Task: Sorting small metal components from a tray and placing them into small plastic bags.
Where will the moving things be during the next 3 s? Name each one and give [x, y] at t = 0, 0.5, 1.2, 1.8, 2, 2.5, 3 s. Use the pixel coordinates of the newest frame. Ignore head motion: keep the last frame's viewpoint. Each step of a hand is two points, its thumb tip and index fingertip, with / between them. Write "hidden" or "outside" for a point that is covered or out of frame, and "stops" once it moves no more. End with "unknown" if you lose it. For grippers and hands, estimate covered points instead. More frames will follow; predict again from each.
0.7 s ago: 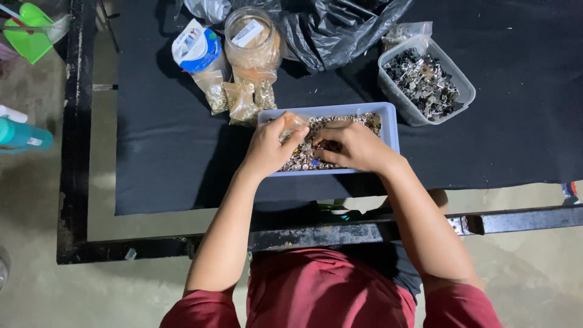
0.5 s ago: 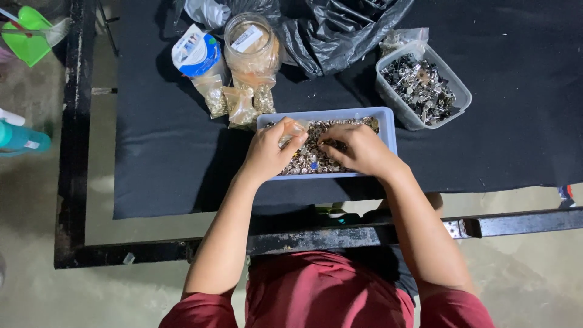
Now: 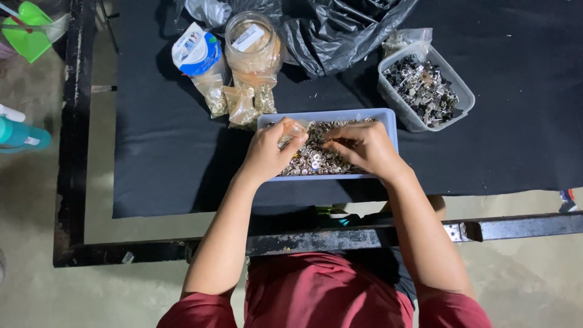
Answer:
small clear plastic bag: [294, 129] [285, 124] [277, 121] [270, 118] [272, 118] [273, 119] [277, 121]
left hand: [302, 138]/[299, 134] [295, 130]/[292, 129] [289, 125]/[290, 123] [280, 120]/[285, 120] [280, 120]/[286, 119] [283, 122]/[287, 119] [286, 125]/[288, 123]
right hand: [326, 144]/[322, 139] [330, 140]/[321, 134] [328, 142]/[321, 137] [321, 150]/[317, 148] [292, 162]/[287, 157] [303, 158]/[300, 148] [291, 169]/[283, 163]

